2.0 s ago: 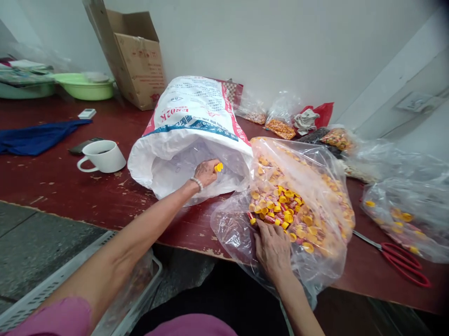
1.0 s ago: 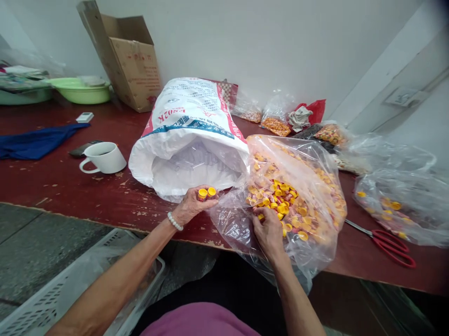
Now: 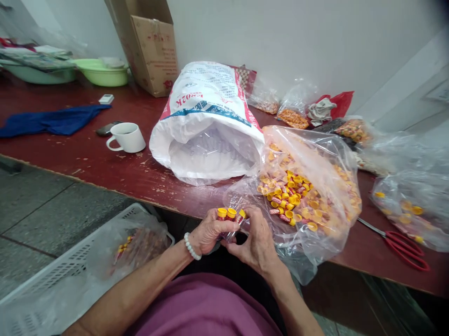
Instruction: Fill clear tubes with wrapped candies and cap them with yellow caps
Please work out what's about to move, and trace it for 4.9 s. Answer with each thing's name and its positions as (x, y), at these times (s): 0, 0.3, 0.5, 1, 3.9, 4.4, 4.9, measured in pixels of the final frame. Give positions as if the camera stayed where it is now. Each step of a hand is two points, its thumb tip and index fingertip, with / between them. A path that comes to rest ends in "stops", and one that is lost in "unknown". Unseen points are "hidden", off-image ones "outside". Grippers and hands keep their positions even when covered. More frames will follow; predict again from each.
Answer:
bunch of clear candy tubes with yellow caps: (230, 221) (224, 225) (218, 225) (168, 231) hidden hidden hidden
left hand: (242, 228)/(240, 224) (235, 231)/(235, 227) (227, 227)/(232, 223) (176, 231)/(178, 227) (216, 179)/(222, 175) (196, 211)/(205, 201) (206, 213)/(209, 201)
right hand: (231, 238)/(240, 215) (224, 243)/(233, 222) (217, 246)/(237, 206) (184, 261)/(193, 215) unknown

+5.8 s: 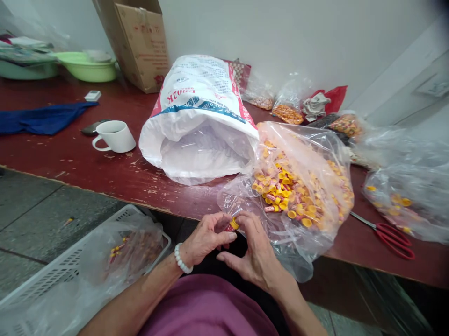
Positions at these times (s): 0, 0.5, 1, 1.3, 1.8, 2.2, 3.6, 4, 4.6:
bunch of clear candy tubes with yellow caps: (232, 226) (224, 213) (233, 227) (231, 228) (200, 224) (115, 233) hidden hidden hidden
translucent plastic bag of filled candy tubes: (126, 254) (126, 254) (126, 254) (126, 254) (126, 254) (126, 254) (146, 253) (138, 252) (103, 256)
left hand: (239, 235)/(240, 227) (231, 220)/(230, 213) (234, 236)/(240, 226) (234, 241)/(237, 229) (209, 238)/(208, 229) (128, 232)/(126, 228) (145, 260)/(144, 255) unknown
right hand: (225, 250)/(235, 222) (271, 207)/(268, 207) (240, 224)/(232, 219) (233, 231)/(234, 215) (195, 242)/(198, 223) (159, 253)/(157, 220) unknown

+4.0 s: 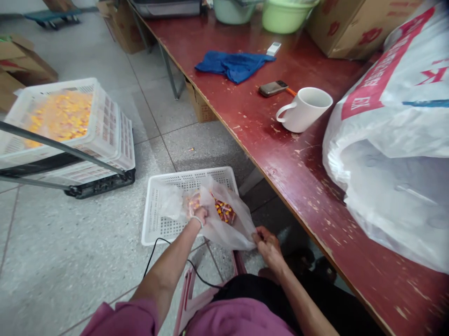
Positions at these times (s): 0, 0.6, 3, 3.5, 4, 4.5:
translucent plastic bag of filled candy tubes: (225, 215) (214, 206) (282, 256) stops
right hand: (254, 233)/(251, 235) (262, 222)/(261, 225) unknown

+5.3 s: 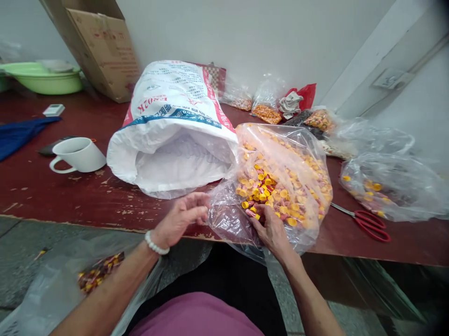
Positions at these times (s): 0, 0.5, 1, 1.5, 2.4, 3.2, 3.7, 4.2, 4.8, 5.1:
bunch of clear candy tubes with yellow caps: hidden (228, 234) (219, 225) (222, 225) (224, 232) (219, 237) (217, 230) (219, 235) (212, 239) (210, 239)
left hand: (209, 209)/(210, 198) (227, 248)/(231, 236) (224, 237)/(225, 230) (229, 236)/(230, 227) (230, 243)/(232, 237) (237, 246)/(235, 239) (230, 242)/(227, 235) (230, 251)/(228, 242) (226, 248)/(223, 247) (223, 248)/(224, 243)
right hand: (252, 215)/(256, 208) (241, 237)/(238, 215) (247, 213)/(250, 207) (249, 204)/(256, 205) (235, 235)/(225, 230) (239, 254)/(217, 237) (218, 250)/(224, 215) (212, 260)/(220, 225) (209, 264)/(219, 226) (205, 266)/(217, 226)

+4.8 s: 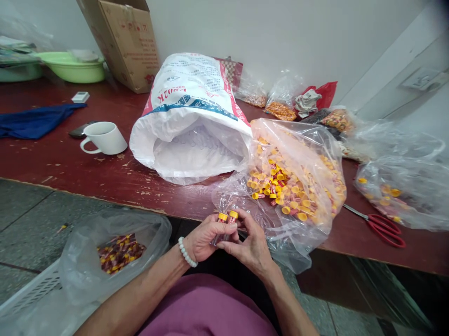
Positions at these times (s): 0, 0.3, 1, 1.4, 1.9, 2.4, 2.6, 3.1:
bunch of clear candy tubes with yellow caps: (226, 222) (224, 222) (228, 230) (230, 234) (233, 237) (240, 240) (248, 243) (244, 248)
left hand: (240, 230)/(236, 230) (237, 229)/(237, 226) (243, 244)/(243, 232) (236, 236)/(243, 232) (229, 238)/(244, 231) (244, 240)/(248, 234) (256, 248)/(254, 238) (247, 253)/(245, 251)
right hand: (221, 244)/(232, 211) (218, 245)/(230, 211) (236, 236)/(237, 224) (240, 240)/(239, 238) (245, 242)/(242, 243) (253, 244)/(251, 245) (263, 251)/(263, 252) (248, 250)/(247, 238)

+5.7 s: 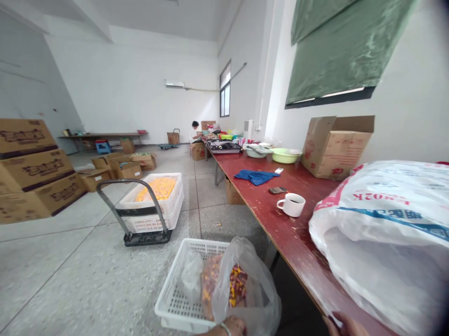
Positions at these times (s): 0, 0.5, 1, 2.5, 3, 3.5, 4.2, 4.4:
translucent plastic bag of filled candy tubes: (243, 287) (251, 290) (250, 288) hidden (226, 269) (225, 268) (232, 278) (234, 284)
left hand: outside (242, 331)/(252, 323) outside/(197, 332) unknown

